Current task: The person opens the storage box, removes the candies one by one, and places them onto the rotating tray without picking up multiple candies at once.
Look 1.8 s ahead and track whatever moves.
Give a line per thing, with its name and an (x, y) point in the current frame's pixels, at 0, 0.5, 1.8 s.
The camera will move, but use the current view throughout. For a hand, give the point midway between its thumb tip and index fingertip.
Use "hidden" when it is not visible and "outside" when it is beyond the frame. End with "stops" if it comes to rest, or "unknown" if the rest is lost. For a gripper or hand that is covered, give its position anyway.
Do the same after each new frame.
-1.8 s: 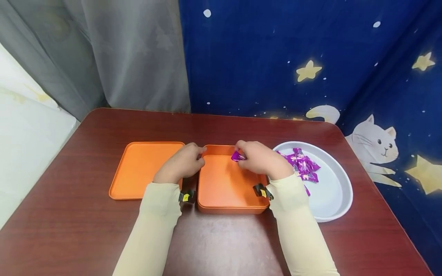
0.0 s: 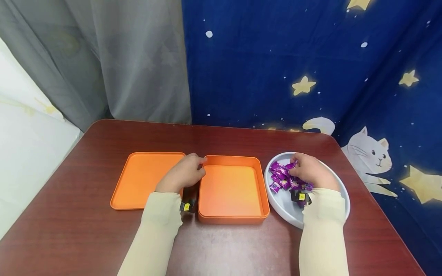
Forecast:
right hand: (287, 169) (286, 168) (280, 162)

